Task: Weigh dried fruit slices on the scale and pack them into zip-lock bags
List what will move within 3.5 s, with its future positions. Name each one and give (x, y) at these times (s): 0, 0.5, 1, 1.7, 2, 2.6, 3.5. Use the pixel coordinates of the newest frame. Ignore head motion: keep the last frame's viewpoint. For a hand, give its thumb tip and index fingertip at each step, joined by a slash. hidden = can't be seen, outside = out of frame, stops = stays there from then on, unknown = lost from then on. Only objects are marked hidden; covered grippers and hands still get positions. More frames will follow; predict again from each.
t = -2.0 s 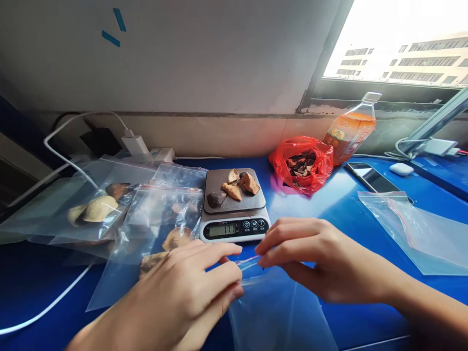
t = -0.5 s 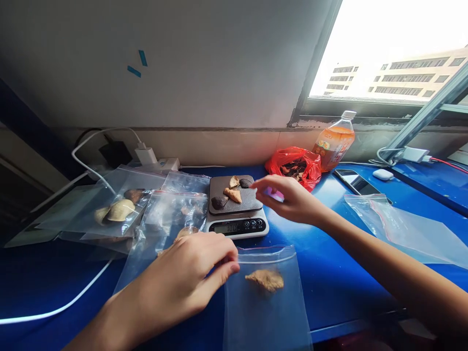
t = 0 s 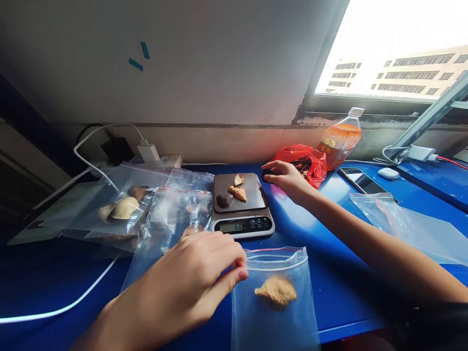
clear zip-lock bag: (274, 297) (280, 310) (273, 302) (274, 305) (279, 308) (273, 306) (230, 276)
broad tan dried fruit slice: (276, 291) (293, 322) (286, 316) (287, 319) (295, 345) (286, 336) hidden
dark-skinned dried fruit slice: (269, 174) (273, 311) (267, 306) (270, 302) (276, 321) (268, 313) (237, 289)
long tan dried fruit slice: (238, 193) (238, 193) (247, 191) (279, 279) (292, 308) (286, 305) (255, 292)
small dried fruit slice: (238, 179) (238, 179) (238, 179) (238, 179) (241, 182) (248, 188) hidden
dark round dried fruit slice: (224, 201) (224, 201) (224, 201) (224, 201) (221, 203) (227, 221) (242, 259)
left hand: (237, 266)/(241, 278) (243, 268)/(242, 280) (238, 267)/(239, 276) (239, 258)/(240, 268) (244, 273)/(243, 286) (238, 265)/(238, 276) (214, 213)/(215, 203)
right hand: (263, 179)/(261, 172) (253, 193)/(250, 181) (246, 189)/(246, 190) (245, 210)/(242, 210) (220, 209)/(215, 203) (246, 194)/(240, 191) (259, 225)/(256, 223)

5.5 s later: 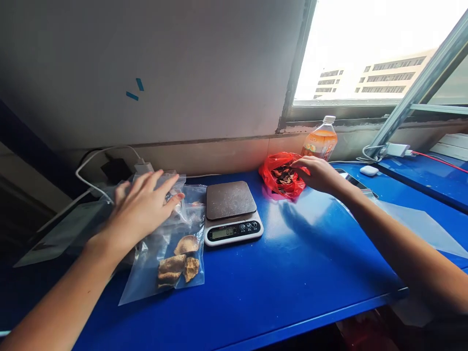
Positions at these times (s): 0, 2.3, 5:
dark-edged dried fruit slice: hidden (300, 165) (237, 196)
left hand: (179, 191)/(176, 177) (201, 226)/(205, 219) (192, 212)/(193, 208)
right hand: (302, 173)/(296, 176) (308, 166)/(305, 171) (286, 146)/(281, 154)

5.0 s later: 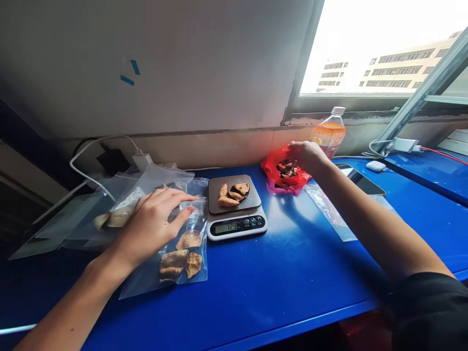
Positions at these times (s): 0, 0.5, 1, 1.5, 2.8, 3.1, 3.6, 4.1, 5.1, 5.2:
red plastic bag of dried fruit: (285, 172) (290, 173) (296, 174) (301, 173) (301, 173) (301, 173) (292, 174) (291, 174) (296, 177) (296, 177)
dark-edged dried fruit slice: (241, 189) (241, 189) (241, 189) (237, 189) (247, 189) (252, 182) hidden hidden hidden hidden
left hand: (194, 206)/(196, 203) (198, 213)/(202, 209) (206, 218)/(207, 214) (206, 218)/(208, 215) (205, 220)/(206, 215) (205, 219)/(207, 214) (203, 219)/(205, 213) (201, 223)/(206, 215) stops

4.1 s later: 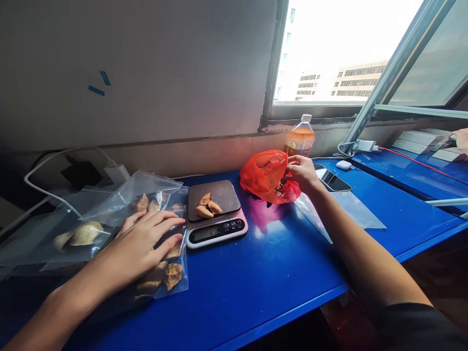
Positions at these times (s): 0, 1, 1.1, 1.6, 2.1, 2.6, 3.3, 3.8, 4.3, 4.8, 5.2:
clear zip-lock bag: (350, 213) (350, 213) (350, 213) (350, 213) (350, 213) (342, 221) (207, 250) (211, 251) (215, 243) (184, 242) (167, 284)
left hand: (179, 233)/(185, 225) (180, 237)/(185, 227) (180, 237)/(185, 227) (178, 239)/(180, 227) (175, 238)/(180, 226) (178, 231)/(184, 224) (203, 270)/(207, 268) (211, 264)/(204, 287) (195, 263)/(197, 286) (191, 299)/(193, 328) (187, 337)/(185, 284)
right hand: (281, 165)/(282, 166) (305, 149)/(299, 149) (294, 165)/(292, 167) (280, 190)/(273, 191) (310, 169)/(308, 171) (316, 219)/(328, 229) (210, 259)/(226, 270) (206, 288)/(216, 290) (226, 268)/(235, 278) (203, 294)/(195, 258) (199, 313)/(203, 234)

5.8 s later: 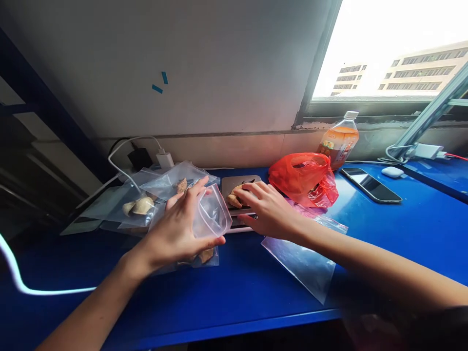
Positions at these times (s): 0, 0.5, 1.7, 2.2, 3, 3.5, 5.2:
clear zip-lock bag: (207, 216) (200, 220) (198, 220) (205, 255) (210, 239) (213, 234) (164, 189)
bunch of tan dried fruit slices: (235, 198) (221, 206) hidden (212, 255) (204, 266) (208, 256) (162, 204)
dark pointed dried fruit slice: (249, 185) (249, 185) hidden (225, 235) (214, 247) (219, 239) (174, 192)
left hand: (223, 239)/(210, 182) (229, 242)/(215, 181) (233, 239)/(216, 184) (207, 204)/(208, 191) (235, 192)/(232, 195) (231, 185)/(230, 189) (223, 198)/(222, 197)
right hand: (242, 213)/(236, 202) (243, 219)/(224, 218) (235, 233)/(218, 236) (242, 222)/(244, 226) (240, 204)/(242, 198) (238, 198)/(240, 203) unknown

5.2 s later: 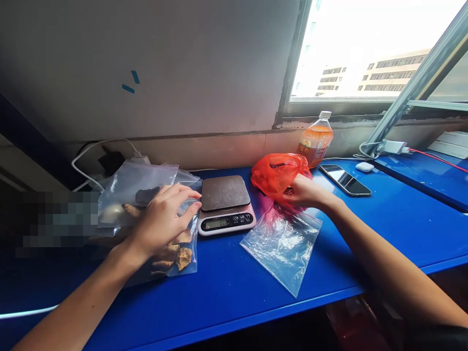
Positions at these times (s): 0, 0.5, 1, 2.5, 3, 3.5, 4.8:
dark and tan dried fruit slice: hidden hidden (295, 148) (222, 187) stops
left hand: (199, 201)/(200, 200) (207, 207)/(208, 205) (202, 207)/(204, 206) (202, 210)/(205, 207) (199, 208)/(203, 208) (193, 209)/(196, 201) (197, 216)/(200, 211)

